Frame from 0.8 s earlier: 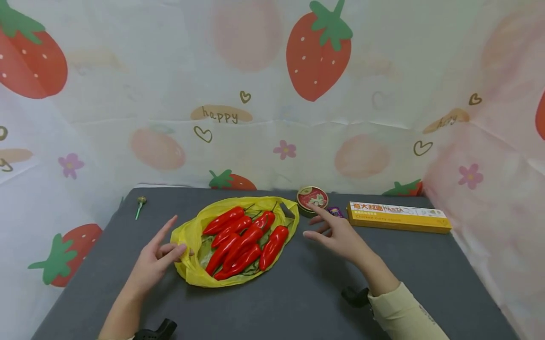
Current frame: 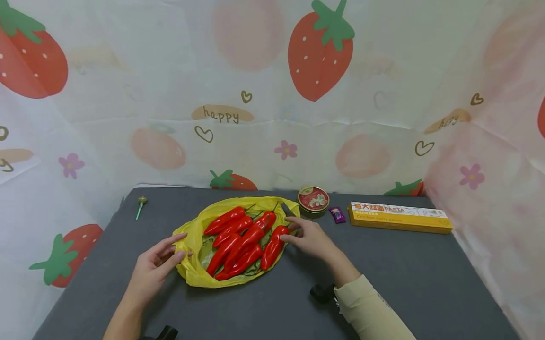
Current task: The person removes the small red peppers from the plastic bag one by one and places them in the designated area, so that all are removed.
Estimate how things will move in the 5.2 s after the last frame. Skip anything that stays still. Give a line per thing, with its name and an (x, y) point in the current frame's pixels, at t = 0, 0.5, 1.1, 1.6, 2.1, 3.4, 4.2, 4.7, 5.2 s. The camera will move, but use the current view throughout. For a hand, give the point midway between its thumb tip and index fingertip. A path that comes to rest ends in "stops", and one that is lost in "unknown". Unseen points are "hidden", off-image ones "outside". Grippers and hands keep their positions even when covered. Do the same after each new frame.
red chili pepper: (273, 246) (273, 248) (277, 245) (297, 240) (327, 243) (389, 262) (397, 272) stops
right hand: (278, 223) (273, 227) (274, 222) (292, 217) (317, 222) (371, 239) (377, 248) (378, 234) (351, 225)

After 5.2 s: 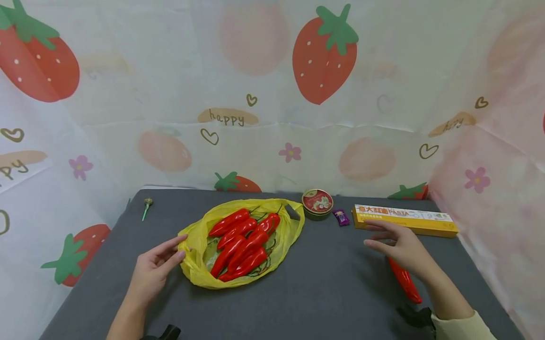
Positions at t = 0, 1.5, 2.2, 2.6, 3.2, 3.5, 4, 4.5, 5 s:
red chili pepper: (247, 248) (247, 248) (247, 248) (246, 249) (247, 244) (257, 233) (282, 225) (306, 245) (329, 264)
right hand: (355, 227) (277, 225) (258, 225) (252, 227) (253, 225) (262, 214) (286, 207) (302, 221) (323, 236)

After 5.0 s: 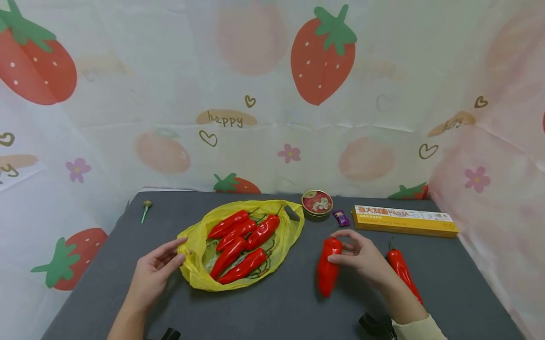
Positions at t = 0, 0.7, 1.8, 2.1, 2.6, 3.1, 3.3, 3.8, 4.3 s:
red chili pepper: (329, 266) (372, 275) (390, 280) stops
right hand: (323, 238) (352, 246) (367, 253) (367, 252) (350, 236) (319, 229) (308, 231) (284, 236) (263, 243)

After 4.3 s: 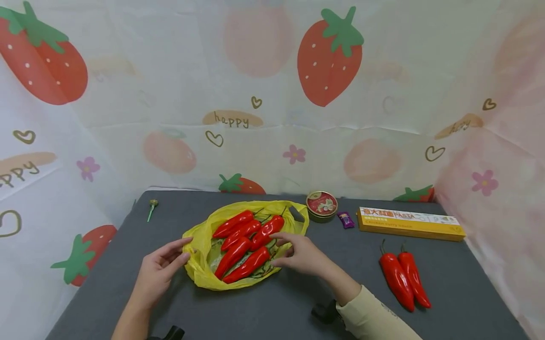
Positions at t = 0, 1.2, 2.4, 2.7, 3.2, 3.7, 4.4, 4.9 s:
red chili pepper: (250, 264) (248, 259) (329, 266) (364, 265) (378, 268) (381, 278) (382, 280) (382, 273)
right hand: (267, 244) (259, 243) (319, 239) (345, 238) (357, 243) (356, 252) (359, 250) (347, 228)

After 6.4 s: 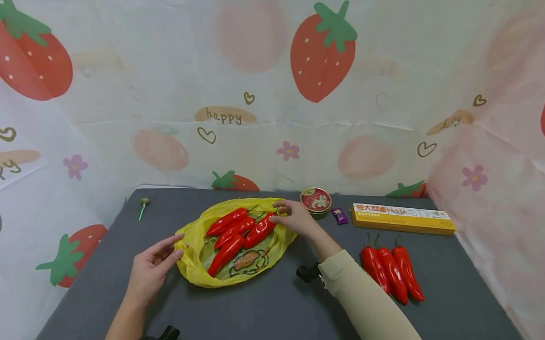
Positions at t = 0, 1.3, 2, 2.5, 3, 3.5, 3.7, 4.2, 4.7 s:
red chili pepper: (261, 230) (268, 228) (295, 231) (318, 240) (339, 253) (355, 266) (357, 271) (362, 280) (365, 283)
right hand: (268, 209) (269, 204) (288, 207) (309, 214) (328, 226) (338, 238) (339, 243) (341, 247) (344, 259)

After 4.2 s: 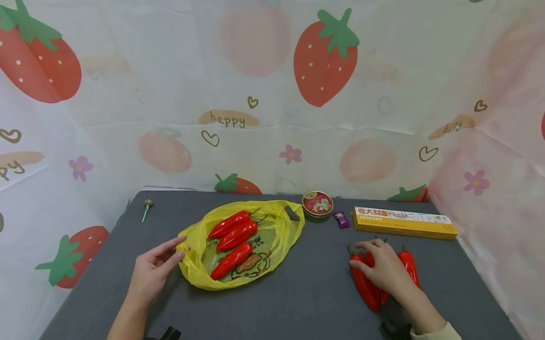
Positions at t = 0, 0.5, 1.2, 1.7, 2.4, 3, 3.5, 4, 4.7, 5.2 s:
red chili pepper: (364, 282) (368, 285) (364, 269) stops
red chili pepper: (232, 261) (232, 261) (232, 261) (232, 261) (232, 261) (232, 261) (233, 256) (264, 248) (298, 258) (324, 259)
right hand: (343, 250) (346, 263) (323, 238) (290, 226) (252, 230) (241, 248) (247, 246) (268, 226) (296, 224) (312, 230)

